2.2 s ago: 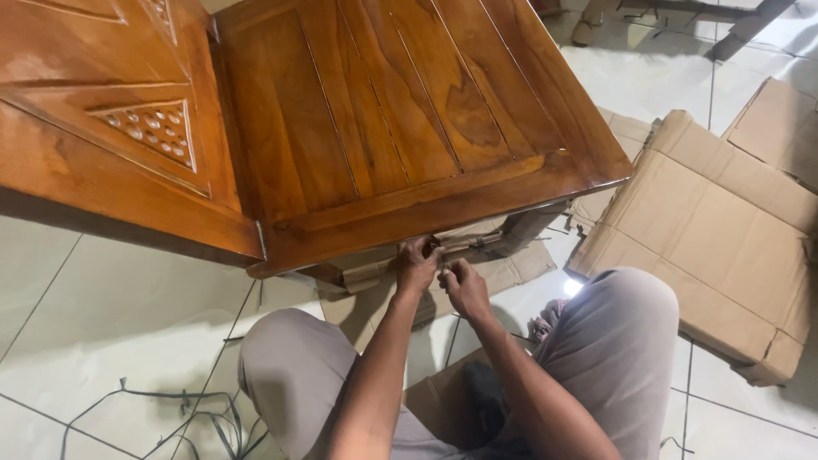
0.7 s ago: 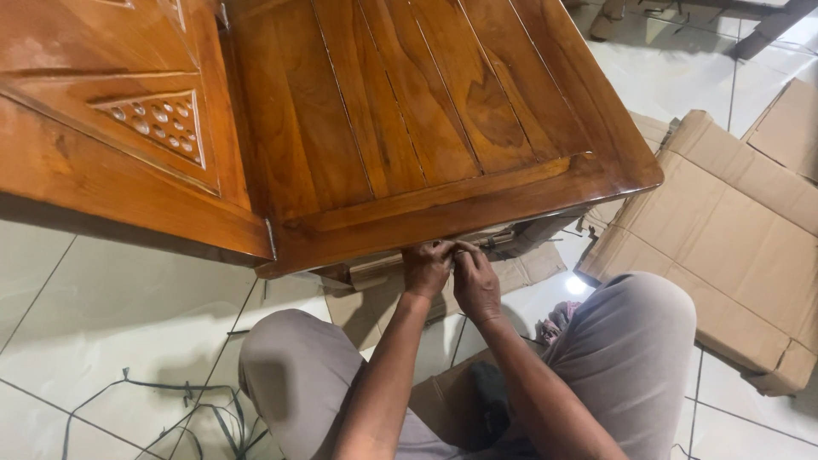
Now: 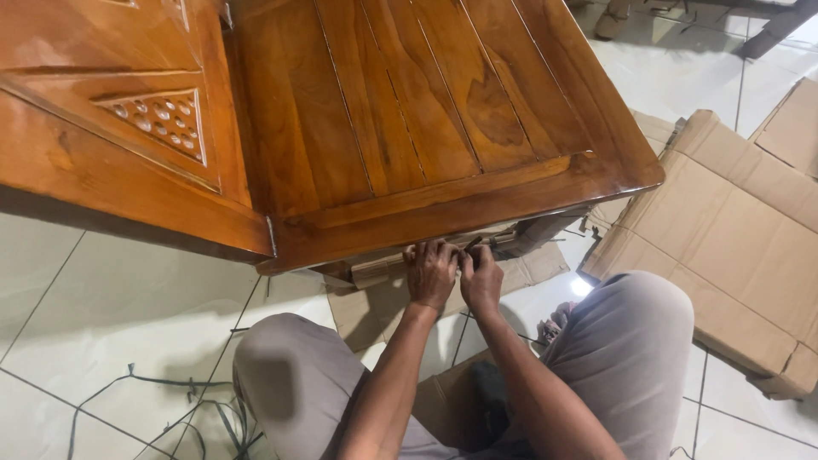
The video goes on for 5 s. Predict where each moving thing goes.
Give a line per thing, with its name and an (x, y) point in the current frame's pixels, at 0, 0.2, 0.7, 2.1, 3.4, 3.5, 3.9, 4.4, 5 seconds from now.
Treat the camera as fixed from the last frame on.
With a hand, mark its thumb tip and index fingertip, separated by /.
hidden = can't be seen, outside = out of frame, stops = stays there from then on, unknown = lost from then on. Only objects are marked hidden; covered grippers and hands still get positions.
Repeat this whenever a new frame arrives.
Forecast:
black tie strap: (467, 247) (465, 245) (455, 250) (450, 252) (456, 266) stops
right hand: (465, 256)/(468, 254) (465, 251)/(467, 252) (460, 257)/(458, 254) (458, 262)/(457, 254) (467, 269)/(473, 262) (469, 271)/(473, 264) (467, 275)/(469, 270) (458, 277)/(458, 282) (455, 285)/(455, 288)

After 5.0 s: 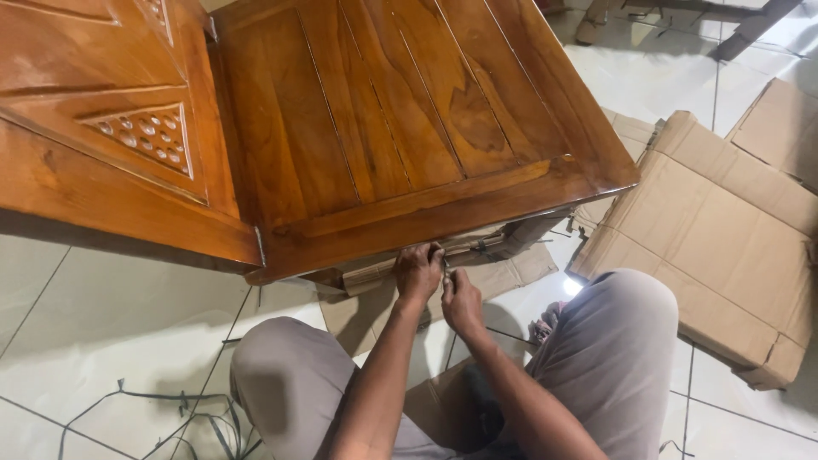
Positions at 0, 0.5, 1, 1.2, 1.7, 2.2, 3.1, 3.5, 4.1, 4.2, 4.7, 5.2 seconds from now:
black tie strap: hidden hidden hidden hidden hidden hidden hidden hidden hidden hidden outside (304, 444)
left hand: (442, 252)/(440, 253) (441, 268)/(438, 245) (419, 278)/(416, 261) (385, 287)/(383, 275) (289, 369)/(284, 364) outside outside outside outside outside outside outside
right hand: (449, 281)/(449, 284) (433, 300)/(431, 303) (407, 324)/(405, 323) (394, 334)/(395, 330) (337, 393)/(336, 388) (312, 441)/(314, 431) (301, 454)/(306, 445) (303, 455)/(304, 446) (304, 452)/(306, 443) (303, 450)/(306, 442) outside (297, 436)/(312, 411)

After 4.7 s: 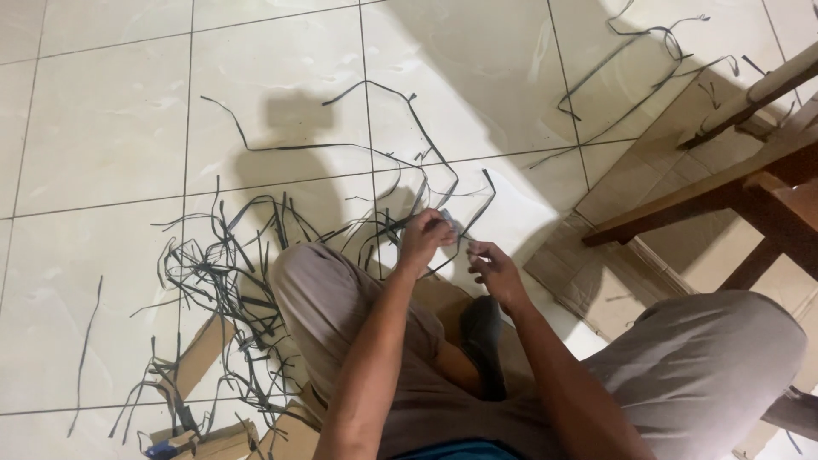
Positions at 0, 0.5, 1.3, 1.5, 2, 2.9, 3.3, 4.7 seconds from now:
black tie strap: (455, 235) (472, 274) (469, 247) (471, 254) (474, 257) (485, 255) (485, 256) (621, 318)
left hand: (449, 225)/(447, 221) (430, 248)/(423, 245) (454, 242)/(451, 235) (472, 250)/(464, 242) (469, 251)/(466, 243) (481, 256)/(476, 251) (481, 258)/(475, 253) (512, 245)/(508, 243)
right hand: (472, 257)/(471, 250) (482, 266)/(495, 268) (472, 255)/(474, 257) (468, 259)/(470, 258) (472, 262)/(473, 264) (486, 256)/(487, 255) (488, 259)/(488, 259) (624, 315)/(617, 317)

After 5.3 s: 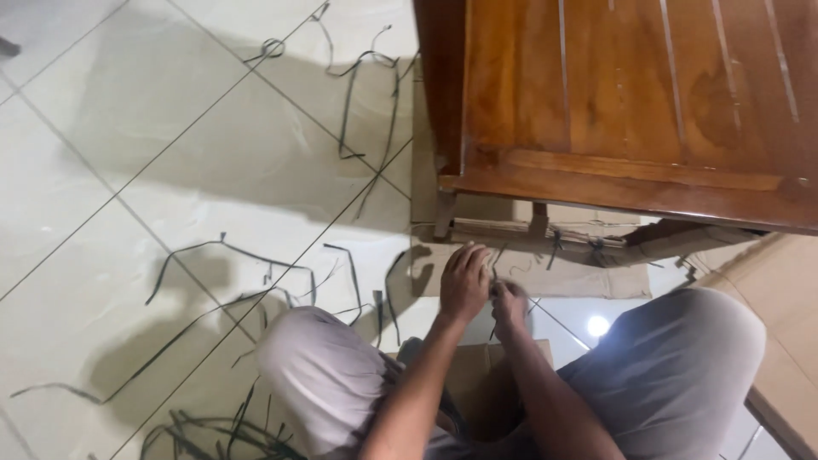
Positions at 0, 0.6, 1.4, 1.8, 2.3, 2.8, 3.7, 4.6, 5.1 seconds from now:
black tie strap: (495, 279) (504, 262) (507, 237) (498, 241) (494, 255) (481, 241) (487, 245) (485, 240) (478, 245)
left hand: (481, 265)/(488, 250) (500, 229)/(509, 215) (506, 227)/(495, 225) (488, 236)/(488, 217) (473, 224)/(487, 206) (475, 232)/(481, 215) (489, 234)/(480, 227) (488, 223)/(482, 215) (480, 217)/(476, 212)
right hand: (500, 283)/(498, 283) (507, 273)/(507, 280) (513, 235)/(514, 231) (511, 247)/(504, 238) (500, 251)/(496, 248) (490, 237)/(488, 234) (488, 238)/(493, 236) (491, 235)/(490, 229) (485, 241)/(479, 241)

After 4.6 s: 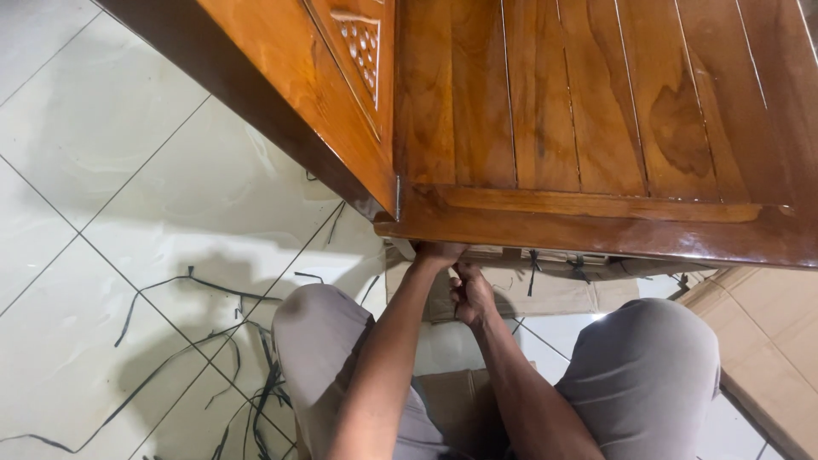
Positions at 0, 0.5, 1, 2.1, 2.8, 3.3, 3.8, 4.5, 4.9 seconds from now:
black tie strap: (455, 271) (449, 274) (450, 253) stops
left hand: (457, 254)/(451, 242) (450, 244)/(446, 238) (451, 243)/(451, 241) (445, 256)/(450, 252) (448, 254)/(450, 250) (445, 245)/(448, 242) (453, 250)/(449, 246) (451, 236)/(449, 241) (447, 233)/(443, 237)
right hand: (460, 267)/(459, 260) (455, 272)/(449, 272) (453, 266)/(448, 263) (458, 259)/(454, 258) (456, 255)/(455, 253) (458, 253)/(452, 256) (457, 250)/(454, 250) (454, 261)/(453, 264) (451, 274)/(452, 270)

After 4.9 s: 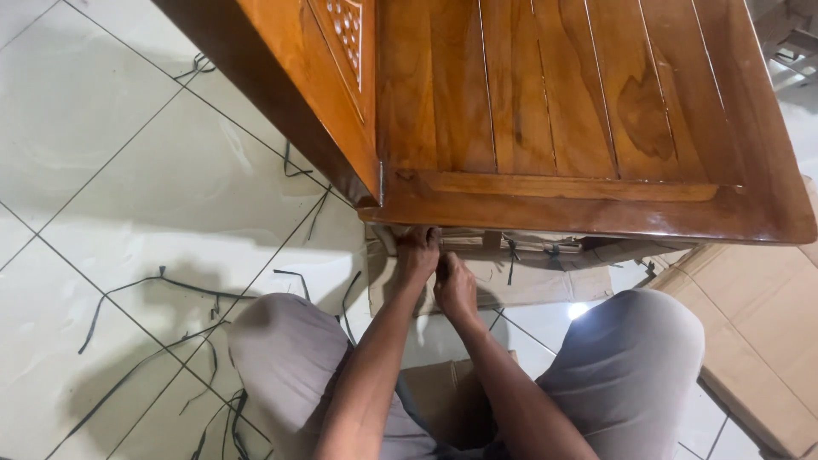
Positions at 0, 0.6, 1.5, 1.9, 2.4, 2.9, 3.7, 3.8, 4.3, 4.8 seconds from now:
right hand: (442, 272)/(442, 268) (440, 272)/(441, 268) (451, 261)/(448, 264) (453, 254)/(450, 258) (448, 268)/(444, 262) (444, 270)/(445, 265) (446, 268)/(442, 254) (444, 271)/(442, 249) (449, 255)/(445, 249) (450, 247)/(448, 247)

